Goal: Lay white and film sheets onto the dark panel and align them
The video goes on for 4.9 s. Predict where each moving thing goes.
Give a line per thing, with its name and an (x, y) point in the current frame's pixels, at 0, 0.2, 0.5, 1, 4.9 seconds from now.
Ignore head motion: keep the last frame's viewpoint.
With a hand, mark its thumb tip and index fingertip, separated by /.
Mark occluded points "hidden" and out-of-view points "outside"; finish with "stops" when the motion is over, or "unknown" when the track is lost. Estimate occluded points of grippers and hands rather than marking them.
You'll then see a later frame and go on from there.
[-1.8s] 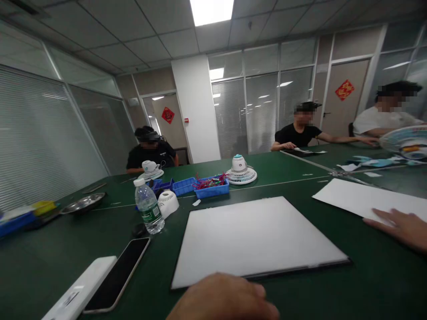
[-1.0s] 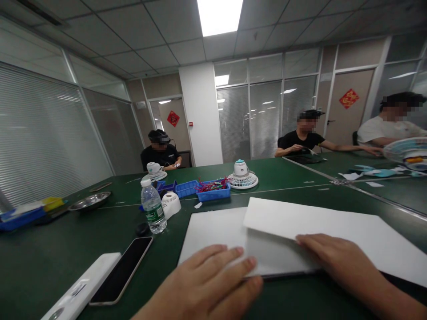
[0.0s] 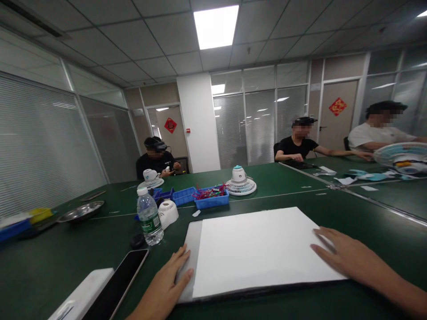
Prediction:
opaque white sheet: (257, 247) (250, 252) (246, 251) (244, 251) (301, 228)
left hand: (191, 270)/(191, 252) (193, 278)/(193, 253) (191, 275)/(193, 257) (186, 272)/(191, 255) (213, 301)/(219, 290)
right hand: (314, 246)/(316, 233) (310, 254)/(309, 238) (307, 256)/(303, 240) (303, 261)/(296, 244) (284, 253)/(273, 240)

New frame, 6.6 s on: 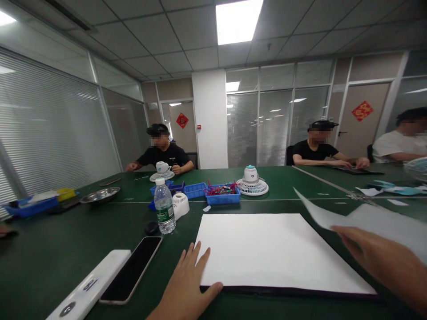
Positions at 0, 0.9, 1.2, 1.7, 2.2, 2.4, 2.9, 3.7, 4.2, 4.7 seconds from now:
translucent film sheet: (360, 225) (298, 247) (277, 251) (271, 249) (267, 247) (266, 248) (266, 248) hidden hidden hidden
translucent film sheet: hidden (422, 236) (422, 236) (422, 236) (422, 236) outside outside (326, 248) (295, 246) (270, 246)
left hand: (221, 283)/(209, 249) (223, 282)/(210, 249) (219, 282)/(211, 249) (210, 266)/(207, 245) (208, 269)/(211, 251) (208, 270)/(211, 253) (206, 267)/(209, 253) (210, 270)/(210, 254) (209, 265)/(209, 250) (212, 274)/(210, 255)
right hand: (346, 241)/(334, 232) (312, 262)/(305, 256) (303, 287)/(288, 264) (337, 243)/(335, 236) (335, 241)/(331, 234) (371, 238)/(373, 231) (394, 238)/(393, 246) (305, 262)/(294, 250) (321, 252)/(318, 248) (323, 246)/(320, 239)

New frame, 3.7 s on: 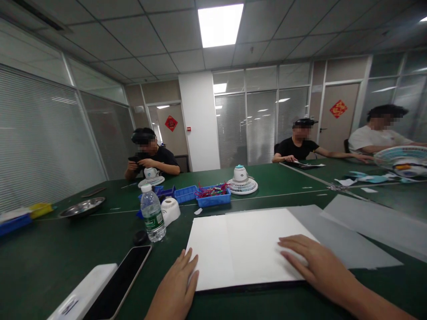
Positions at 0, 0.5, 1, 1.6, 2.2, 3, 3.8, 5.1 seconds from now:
translucent film sheet: (300, 240) (278, 241) (255, 244) (254, 247) (254, 247) hidden hidden hidden
translucent film sheet: (384, 224) (384, 224) (384, 224) (388, 225) (383, 225) (324, 249) (261, 246) (252, 247)
left hand: (198, 275)/(199, 258) (197, 270)/(198, 255) (200, 278)/(199, 260) (207, 289)/(199, 265) (203, 292)/(196, 260) (204, 279)/(195, 252) (200, 275)/(193, 249) (206, 289)/(198, 254)
right hand: (286, 256)/(278, 245) (302, 244)/(300, 241) (303, 238)/(302, 231) (338, 225)/(339, 216) (354, 229)/(353, 226) (286, 265)/(275, 246) (306, 242)/(309, 237) (308, 235)/(313, 221)

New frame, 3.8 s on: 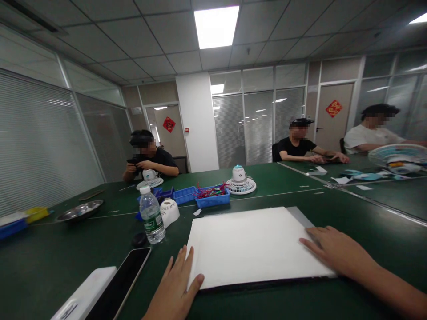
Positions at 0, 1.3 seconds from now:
translucent film sheet: (259, 244) (250, 245)
left hand: (200, 274)/(193, 249) (206, 287)/(198, 253)
right hand: (303, 239)/(306, 234) (305, 232)/(309, 218)

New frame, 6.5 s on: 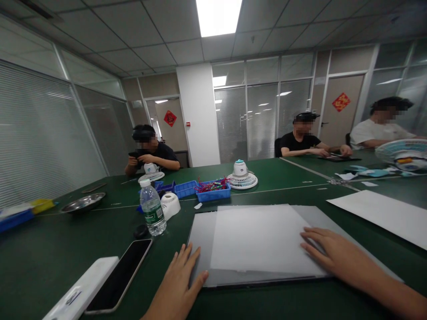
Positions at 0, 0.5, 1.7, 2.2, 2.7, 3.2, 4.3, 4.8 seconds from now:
opaque white sheet: (387, 214) (387, 214) (387, 214) (387, 214) (387, 214) (387, 214) (423, 217) (398, 220)
translucent film sheet: (284, 240) (255, 247) (253, 244) hidden hidden hidden hidden hidden
translucent film sheet: hidden hidden (386, 212) (309, 237) (279, 238) (254, 249) (252, 243) (252, 243)
left hand: (206, 271)/(199, 249) (200, 272)/(199, 249) (202, 269)/(199, 251) (201, 268)/(199, 248) (205, 273)/(199, 248) (211, 292)/(202, 250) (205, 296)/(199, 249) (204, 297)/(199, 254)
right hand: (304, 245)/(301, 236) (310, 237)/(307, 227) (377, 217)/(379, 224) (296, 267)/(281, 259) (333, 226)/(341, 220) (308, 240)/(313, 227) (350, 220)/(351, 209) (356, 222)/(350, 217)

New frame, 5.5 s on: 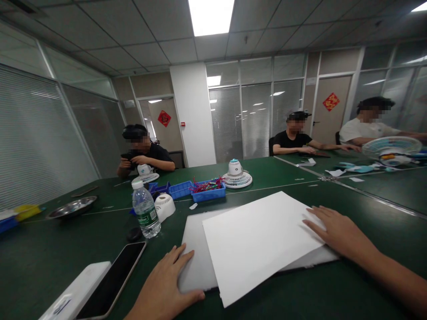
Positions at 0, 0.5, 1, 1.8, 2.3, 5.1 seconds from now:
opaque white sheet: (260, 238) (253, 234) (243, 239) (246, 240) (246, 243) (311, 217)
left hand: (198, 295)/(191, 253) (204, 300)/(194, 248) (201, 290)/(192, 251) (201, 290)/(193, 253) (200, 294)/(193, 254) (212, 296)/(218, 280)
right hand: (306, 223)/(307, 213) (312, 231)/(314, 228) (307, 237)/(305, 232) (305, 223)/(301, 217) (311, 221)/(308, 215) (301, 242)/(287, 237)

